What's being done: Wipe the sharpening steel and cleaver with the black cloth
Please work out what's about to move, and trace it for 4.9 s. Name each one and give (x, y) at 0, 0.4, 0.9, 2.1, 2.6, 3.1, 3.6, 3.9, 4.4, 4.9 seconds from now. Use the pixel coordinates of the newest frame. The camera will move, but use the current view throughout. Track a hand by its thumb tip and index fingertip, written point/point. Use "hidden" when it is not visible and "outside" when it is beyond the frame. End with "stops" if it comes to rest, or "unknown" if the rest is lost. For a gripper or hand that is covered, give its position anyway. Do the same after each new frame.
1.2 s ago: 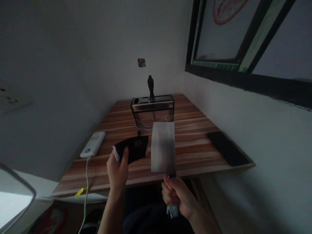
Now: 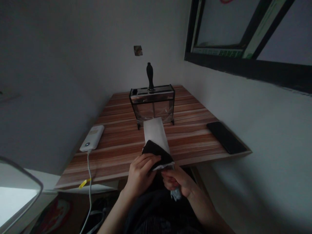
steel cleaver: (158, 143) (153, 138) (151, 136) (152, 134) (153, 131) (155, 134) (157, 134) (159, 135) (157, 131) (157, 131)
black cloth: (157, 156) (159, 156) (156, 155) (157, 147) (157, 143) (148, 131) (141, 116) (149, 123) (164, 144) (162, 141)
left hand: (155, 166)/(162, 160) (157, 171)/(167, 159) (152, 169)/(167, 154) (160, 160)/(171, 147) (162, 154)/(171, 140) (155, 140)/(160, 127) (150, 125)/(155, 112) (158, 133)/(164, 121) (172, 157)/(180, 145) (171, 154)/(177, 140)
right hand: (161, 173)/(168, 175) (161, 162)/(171, 170) (160, 158)/(170, 163) (164, 150)/(171, 155) (165, 154)/(173, 156) (165, 152)/(171, 156) (169, 154)/(173, 158) (171, 153)/(176, 158) (172, 154)/(179, 160) (172, 153)/(179, 161)

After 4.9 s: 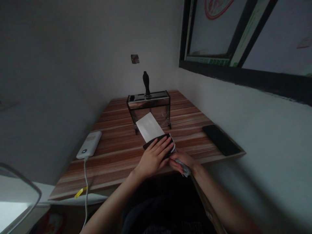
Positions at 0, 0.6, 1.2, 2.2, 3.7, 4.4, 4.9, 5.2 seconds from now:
black cloth: (159, 145) (144, 121) (152, 131) (159, 145) (154, 134) (160, 145) (159, 144) (153, 135)
left hand: (168, 158)/(174, 144) (151, 128)/(155, 116) (160, 142)/(165, 130) (168, 158)/(174, 147) (161, 144)/(168, 133) (167, 158)/(175, 146) (166, 157)/(174, 145) (161, 145)/(168, 134)
right hand: (169, 157)/(176, 164) (168, 157)/(171, 160) (168, 156)/(171, 159) (169, 156)/(170, 160) (168, 155)/(171, 159) (168, 157)/(174, 163) (168, 157)/(175, 165) (168, 157)/(170, 160)

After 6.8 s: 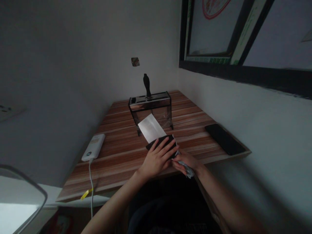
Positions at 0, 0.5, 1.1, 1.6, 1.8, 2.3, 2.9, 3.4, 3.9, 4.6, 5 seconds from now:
black cloth: (162, 146) (162, 146) (150, 128) (144, 123) (148, 126) (162, 147) (162, 146) (147, 125) (145, 122) (163, 149) (163, 148)
left hand: (170, 160)/(177, 147) (169, 159)/(177, 147) (156, 137)/(162, 125) (151, 130)/(154, 117) (154, 134)/(158, 122) (167, 159)/(176, 147) (167, 159)/(176, 147) (154, 134)/(159, 122) (151, 130)/(155, 118) (168, 162)/(177, 149) (167, 161)/(177, 150)

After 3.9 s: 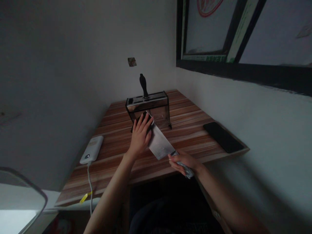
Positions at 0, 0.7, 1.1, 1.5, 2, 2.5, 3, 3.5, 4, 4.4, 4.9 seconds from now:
black cloth: (143, 123) (162, 149) (162, 149) (157, 141) (144, 123) (149, 128) (163, 148) (161, 146) (153, 137) (144, 122) (152, 132)
left hand: (149, 130)/(153, 118) (167, 162)/(176, 149) (166, 161)/(176, 149) (164, 152)/(170, 139) (151, 131)/(155, 118) (156, 138)/(161, 126) (167, 160)/(177, 148) (167, 159)/(175, 146) (160, 148)/(166, 135) (151, 130)/(154, 117) (158, 142)/(164, 129)

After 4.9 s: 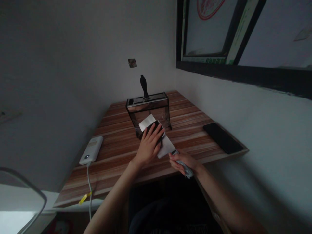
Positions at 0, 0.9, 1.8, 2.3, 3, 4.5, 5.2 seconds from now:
black cloth: (152, 133) (160, 145) (143, 122) (153, 134) (161, 147) (157, 137) (162, 148)
left hand: (158, 143)/(164, 130) (166, 157)/(174, 145) (150, 130)/(154, 117) (159, 145)/(167, 133) (166, 159)/(176, 147) (162, 149)/(170, 136) (166, 161)/(176, 148)

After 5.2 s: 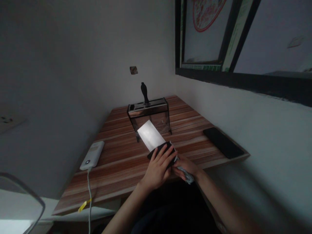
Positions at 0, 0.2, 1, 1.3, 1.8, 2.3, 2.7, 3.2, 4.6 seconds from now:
black cloth: (162, 153) (161, 150) (145, 127) (146, 129) (156, 143) (162, 152) (161, 150) (151, 135) (164, 154)
left hand: (167, 166)/(177, 153) (165, 163)/(174, 150) (151, 134)/(155, 122) (152, 137)/(156, 124) (162, 155)/(169, 141) (166, 165)/(175, 151) (167, 163)/(175, 150) (157, 144)/(163, 132) (170, 167)/(179, 153)

